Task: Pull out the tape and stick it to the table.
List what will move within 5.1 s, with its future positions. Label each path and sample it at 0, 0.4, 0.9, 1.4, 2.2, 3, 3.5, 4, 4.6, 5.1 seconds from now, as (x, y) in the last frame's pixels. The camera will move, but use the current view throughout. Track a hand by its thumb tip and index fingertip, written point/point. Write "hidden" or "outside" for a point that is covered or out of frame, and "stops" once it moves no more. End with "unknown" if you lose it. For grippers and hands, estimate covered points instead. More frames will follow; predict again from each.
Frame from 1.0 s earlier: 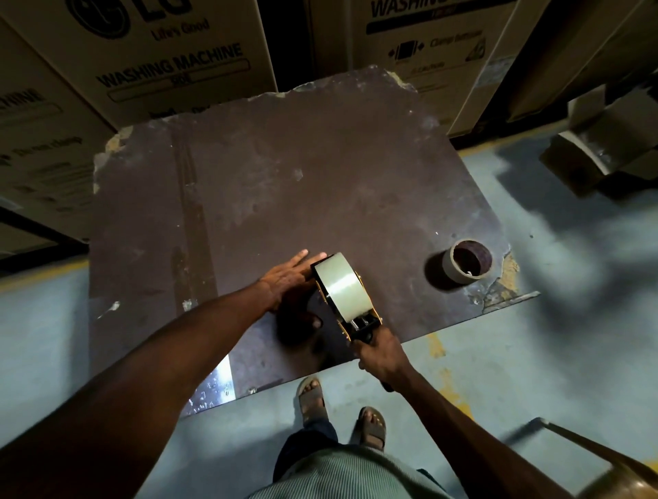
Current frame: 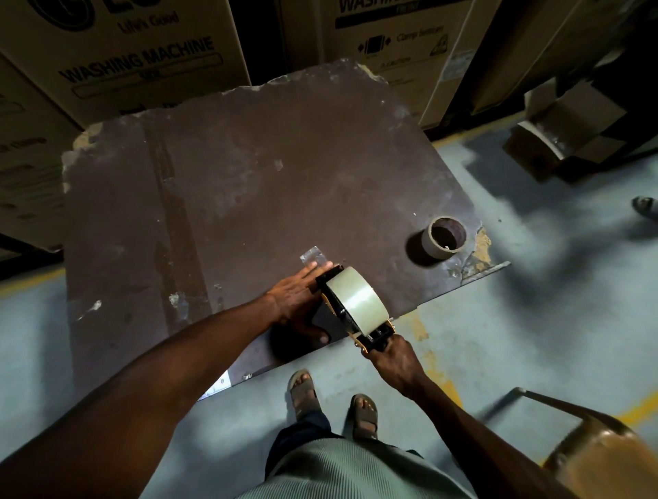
yellow and black tape dispenser with clear tape roll: (359, 309) (367, 324) (376, 341) (392, 365) (387, 351) (393, 350) (415, 375) (415, 355) hidden hidden
left hand: (326, 337)/(338, 278) (331, 339)/(334, 274) (336, 347)/(339, 279) (335, 348)/(337, 280) (331, 349)/(338, 281) (333, 350)/(338, 281) (335, 350)/(339, 282) (333, 348)/(339, 283) (299, 260)/(296, 245) (340, 196)/(333, 180)
right hand: (366, 351)/(364, 347) (373, 366)/(375, 367) (378, 383)/(381, 378) (398, 414)/(396, 402) (390, 398)/(388, 383) (399, 404)/(399, 402) (415, 435)/(435, 432) (405, 420)/(413, 411) unknown

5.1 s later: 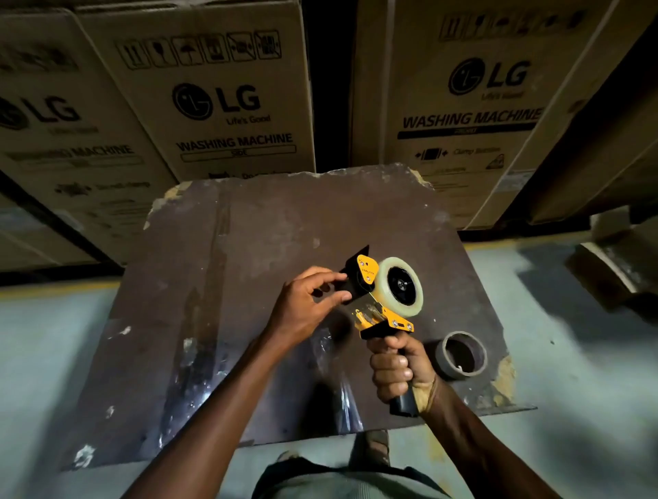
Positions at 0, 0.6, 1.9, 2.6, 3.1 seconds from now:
yellow and black tape dispenser with clear tape roll: hidden hidden hidden (372, 308) (373, 270)
left hand: (348, 294)/(345, 278) (353, 282)/(348, 277) (327, 282)/(314, 266) (323, 245)/(323, 255) (298, 278)/(303, 274)

